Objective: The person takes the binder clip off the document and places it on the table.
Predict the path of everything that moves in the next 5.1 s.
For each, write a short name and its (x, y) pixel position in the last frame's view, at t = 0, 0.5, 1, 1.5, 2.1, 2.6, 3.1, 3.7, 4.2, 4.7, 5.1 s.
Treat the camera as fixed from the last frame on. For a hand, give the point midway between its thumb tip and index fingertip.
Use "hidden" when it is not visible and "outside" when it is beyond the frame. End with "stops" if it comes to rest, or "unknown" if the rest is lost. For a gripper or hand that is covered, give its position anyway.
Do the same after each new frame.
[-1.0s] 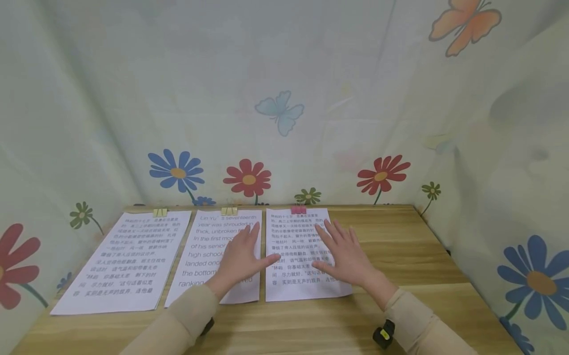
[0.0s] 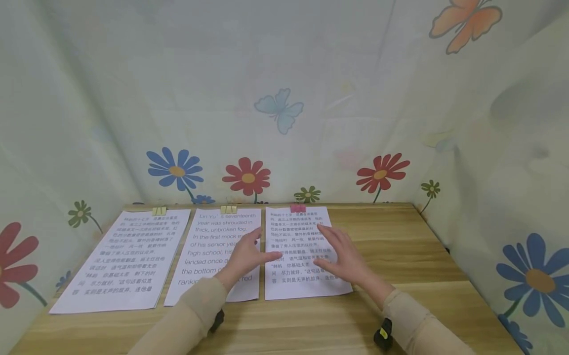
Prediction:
pink binder clip: (298, 208) (298, 208) (298, 208) (298, 208) (298, 208) (298, 208) (299, 207) (300, 208) (303, 207) (313, 202) (317, 195)
right hand: (309, 242) (313, 241) (317, 242) (318, 239) (316, 228) (314, 224) (311, 221) (305, 214) (305, 209) (312, 198) (318, 183)

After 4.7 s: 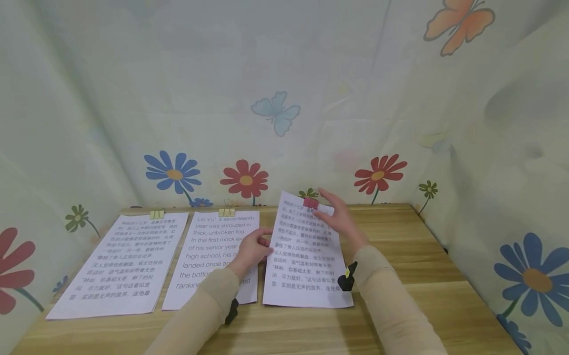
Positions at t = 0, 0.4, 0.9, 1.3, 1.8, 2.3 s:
pink binder clip: (311, 203) (314, 196) (318, 191) (321, 188) stops
right hand: (310, 200) (315, 185) (315, 176) (318, 171) stops

